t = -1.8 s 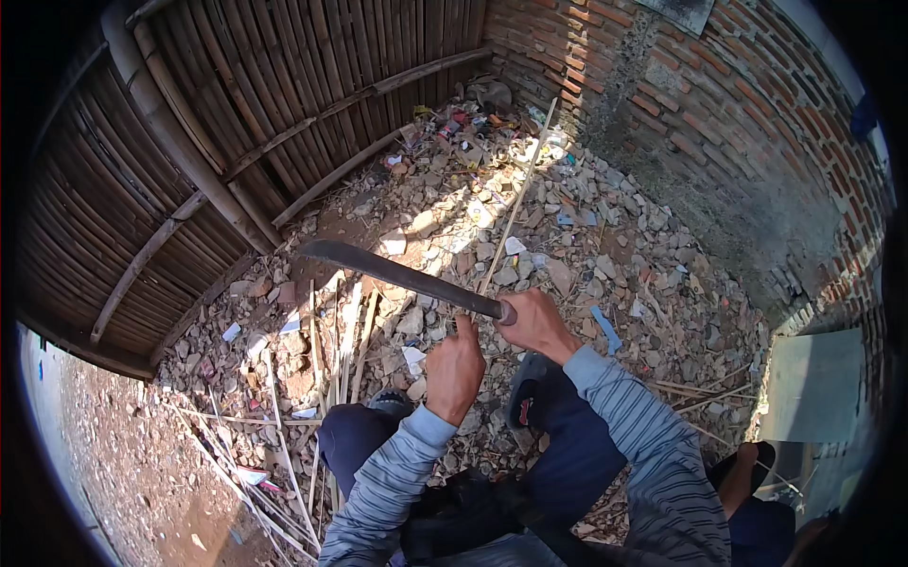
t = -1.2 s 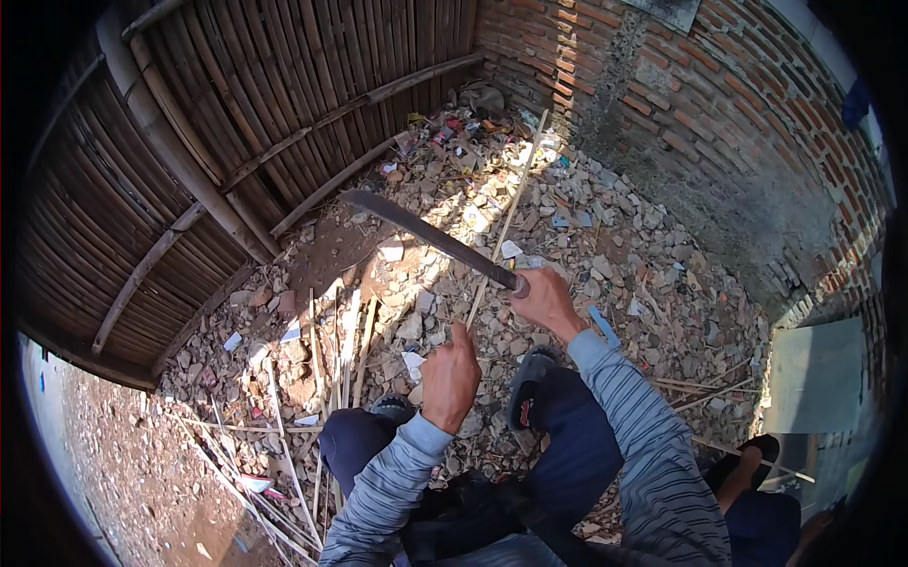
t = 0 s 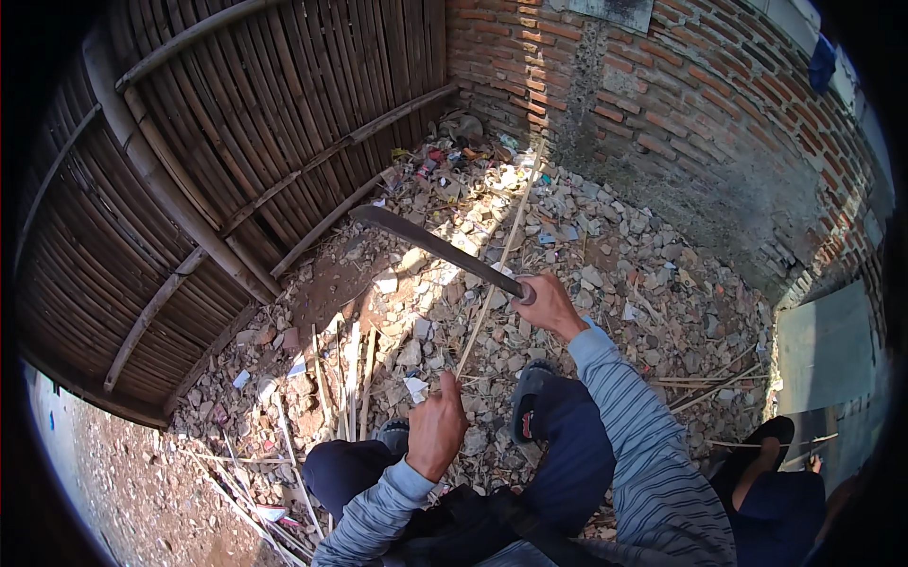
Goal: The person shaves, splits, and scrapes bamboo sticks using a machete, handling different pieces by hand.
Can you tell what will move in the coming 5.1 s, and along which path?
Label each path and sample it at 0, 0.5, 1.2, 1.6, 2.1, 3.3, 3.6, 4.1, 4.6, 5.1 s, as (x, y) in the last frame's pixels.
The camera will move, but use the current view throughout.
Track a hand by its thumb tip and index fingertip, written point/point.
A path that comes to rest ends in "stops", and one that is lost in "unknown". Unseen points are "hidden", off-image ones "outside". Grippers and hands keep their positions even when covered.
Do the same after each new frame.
machete: (445, 251) (471, 220) (432, 242) (559, 202) (546, 186) (393, 307) (411, 266) (420, 250) (435, 235) (451, 220)
thin pale bamboo strip: (498, 269) (485, 305) (465, 302) (471, 274) (522, 258) (495, 245) (487, 245) (485, 241) (495, 248) (495, 246)
left hand: (457, 390)/(447, 391) (428, 437)/(417, 437) (415, 453)/(405, 454) (427, 404)/(421, 407) (464, 379)/(446, 385) (460, 350)/(452, 356) (450, 351)/(442, 360) (453, 356)/(442, 365) (454, 362)/(444, 372) (454, 366)/(444, 371)
right hand: (518, 295)/(526, 293) (519, 286)/(527, 282) (505, 292)/(508, 283) (531, 247)/(518, 253) (517, 258)/(514, 265) (486, 341)/(483, 329) (491, 317)/(486, 310) (493, 308)/(493, 303) (495, 300)/(502, 295) (506, 291)/(498, 285)

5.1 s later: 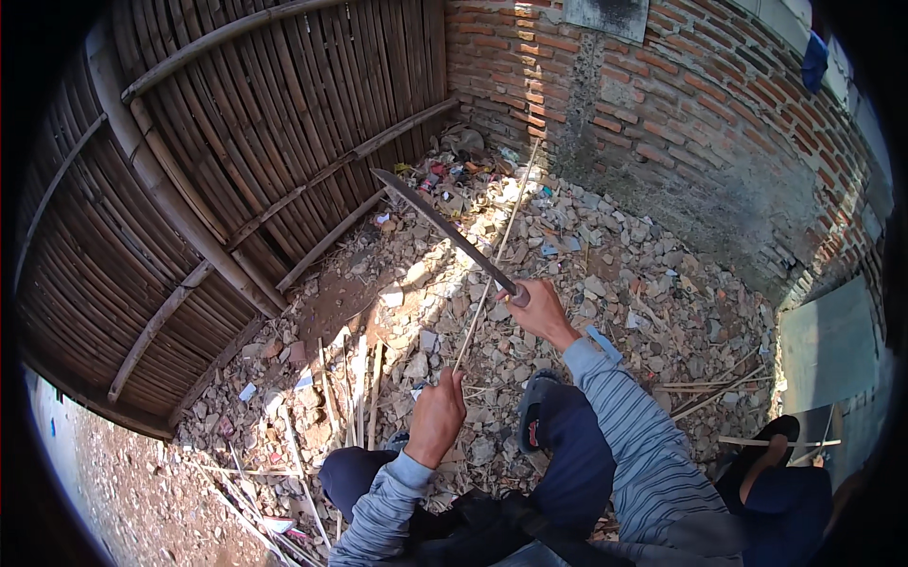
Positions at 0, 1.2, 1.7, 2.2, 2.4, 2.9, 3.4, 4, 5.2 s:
machete: (454, 235) (417, 256) (444, 241) (399, 286) (402, 281) (406, 267) (416, 270) (411, 283) (530, 210)
thin pale bamboo strip: (498, 259) (500, 262) (509, 250) (509, 241) (496, 242) (485, 243) (488, 250) (487, 263) (500, 278)
left hand: (461, 376)/(451, 382) (445, 399)/(432, 403) (470, 364)/(451, 350) (476, 343)/(471, 354) (468, 346)/(460, 356) (458, 348)/(448, 357) (461, 351)/(448, 361) (457, 364)/(444, 371) (452, 396)/(439, 397)
right hand: (509, 303)/(502, 298) (484, 336)/(476, 325) (473, 335)/(476, 338) (490, 335)/(491, 322) (490, 326)/(490, 317) (490, 325)/(486, 313) (506, 307)/(503, 298) (504, 306)/(506, 301) (499, 289)/(498, 295)

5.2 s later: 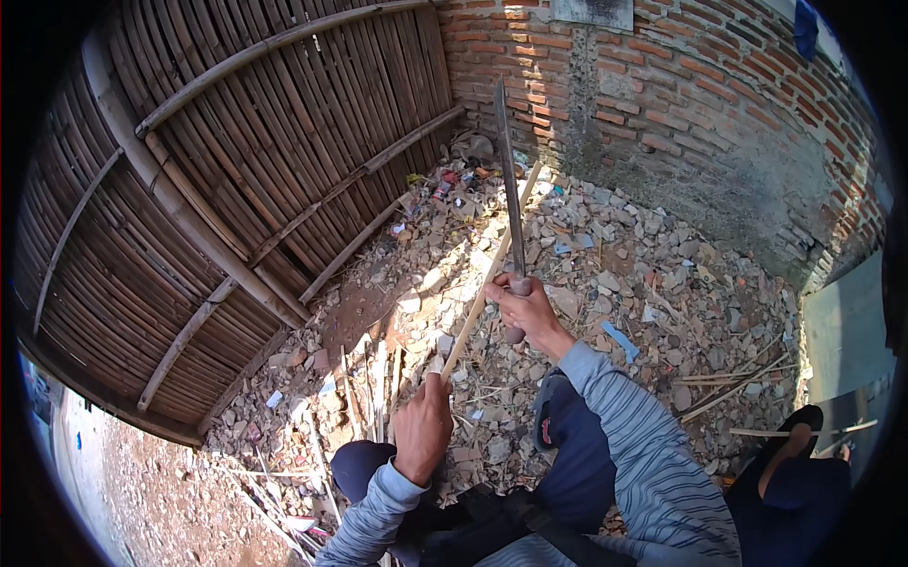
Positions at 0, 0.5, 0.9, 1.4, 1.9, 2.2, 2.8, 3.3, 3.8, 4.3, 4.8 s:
machete: (514, 210) (438, 230) (405, 300) (403, 289) (401, 303) (406, 296) (429, 268) (456, 246) (457, 241) (528, 206) (567, 294)
thin pale bamboo strip: (490, 276) (477, 264) (482, 270) (467, 275) (480, 281) (476, 285) (476, 287) (486, 291) (481, 310) (433, 365) (305, 532)
left hand: (448, 390)/(436, 391) (468, 326)/(461, 331) (471, 338)/(467, 346) (463, 341)/(453, 349) (471, 347)/(462, 354) (469, 350)/(460, 357) (468, 347)/(460, 357) (472, 356)/(462, 364) (466, 378)/(456, 386) (412, 439)/(403, 444) (315, 553)/(315, 557)
right hand: (488, 287)/(490, 293) (484, 306)/(488, 308) (491, 328)/(487, 321) (486, 323)/(487, 318) (488, 329)/(491, 325) (489, 328)/(492, 326) (499, 312)/(503, 306) (522, 290)/(527, 288) (520, 289)/(526, 286) (545, 273)/(548, 275) (586, 314)/(594, 308)

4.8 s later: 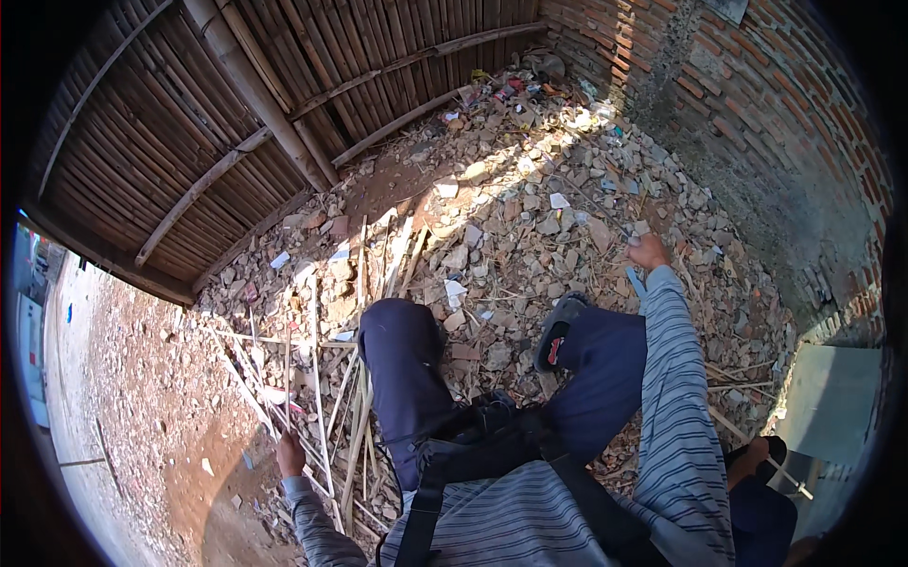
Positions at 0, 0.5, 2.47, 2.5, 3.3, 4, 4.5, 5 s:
machete: (617, 224) (502, 157) (591, 171) (593, 168) (633, 132) (592, 149) (576, 155) (593, 132)
thin pale bamboo strip: (288, 404) (335, 286) (358, 326) (361, 315) (553, 154) stops
wide brown bamboo slat: hidden hidden hidden hidden hidden (391, 301) (392, 315) (368, 256)
left hand: (292, 430)/(292, 434) (333, 333)/(344, 352) (363, 332)/(365, 326) (369, 314)/(372, 308) (441, 255)/(436, 245) (385, 393)/(371, 390) (379, 383)/(377, 381) (366, 273)/(362, 284)
right hand: (629, 249)/(637, 247) (546, 212)/(566, 225) (612, 213)/(621, 241) (613, 212)/(623, 241) (639, 197)/(637, 215) (619, 212)/(626, 228) (607, 215)/(625, 233) (611, 200)/(624, 225)

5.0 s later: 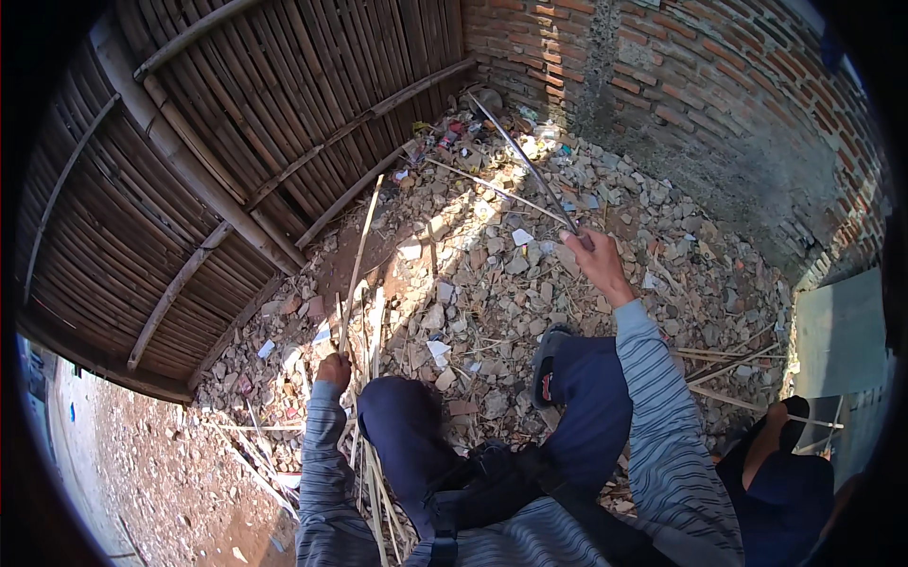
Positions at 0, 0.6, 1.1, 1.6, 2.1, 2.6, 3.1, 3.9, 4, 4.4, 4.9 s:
machete: (533, 170) (559, 186) (586, 211) (585, 217) (573, 196) (586, 207) (608, 176) (495, 202) (483, 220) (545, 153) (478, 236)
wide brown bamboo slat: (345, 333) (378, 307) (405, 290) (437, 253) (449, 248) (404, 258) (447, 281) (479, 277) (477, 279) (464, 280) (458, 309)
left hand: (345, 352)/(344, 363) (420, 290)/(403, 289) (443, 275)/(436, 267) (474, 223)/(471, 228) (478, 228)/(476, 229) (452, 238)/(444, 238) (477, 285)/(470, 290) (486, 272)/(498, 299) (485, 275)/(497, 298) (475, 273)/(473, 280) (473, 300)/(458, 297)
right hand: (565, 236)/(584, 256) (583, 239)/(597, 248) (590, 252)/(601, 266) (586, 251)/(592, 259) (581, 248)/(581, 255) (588, 244)/(591, 253) (593, 218)/(588, 221) (551, 266)/(558, 251) (547, 274)/(550, 255) (561, 235)/(568, 236) (532, 284)/(543, 268)

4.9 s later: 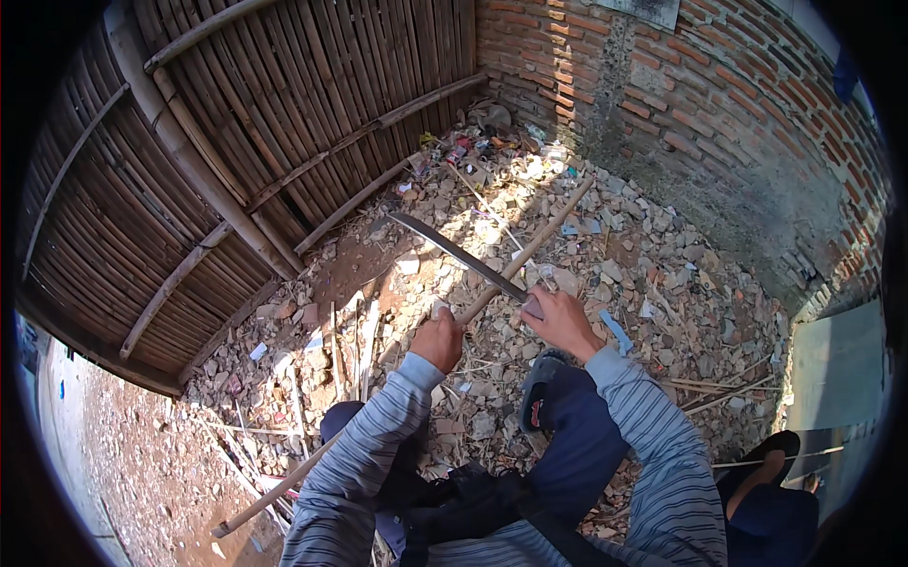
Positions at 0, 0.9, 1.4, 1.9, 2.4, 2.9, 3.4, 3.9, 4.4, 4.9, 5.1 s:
machete: (470, 261) (477, 247) (573, 216) (672, 187) (711, 196) (571, 176) (508, 161) (500, 179) (473, 249) (405, 307) (381, 310)
wide brown bamboo slat: (447, 330) (444, 343) (446, 334) (491, 271) (498, 204) (372, 192) (337, 167) (290, 210) (335, 433) (359, 429) (377, 422)
left hand: (461, 326)/(446, 321) (465, 333)/(452, 333) (464, 329)/(453, 332) (468, 301)/(459, 299) (498, 253)/(502, 256) (505, 277)/(507, 272) (508, 295)/(503, 284) (282, 335)/(308, 30) (180, 401)/(270, 380) (186, 479)/(263, 433) (196, 471)/(274, 436)
right hand: (522, 313)/(534, 297) (530, 303)/(534, 294) (558, 256)/(554, 266) (638, 198)/(619, 190) (634, 192)/(630, 174) (521, 256)/(515, 235) (492, 267)/(491, 258) (492, 289)/(488, 285) (484, 383)/(484, 385) (461, 420)/(466, 413) (456, 425)/(463, 415)

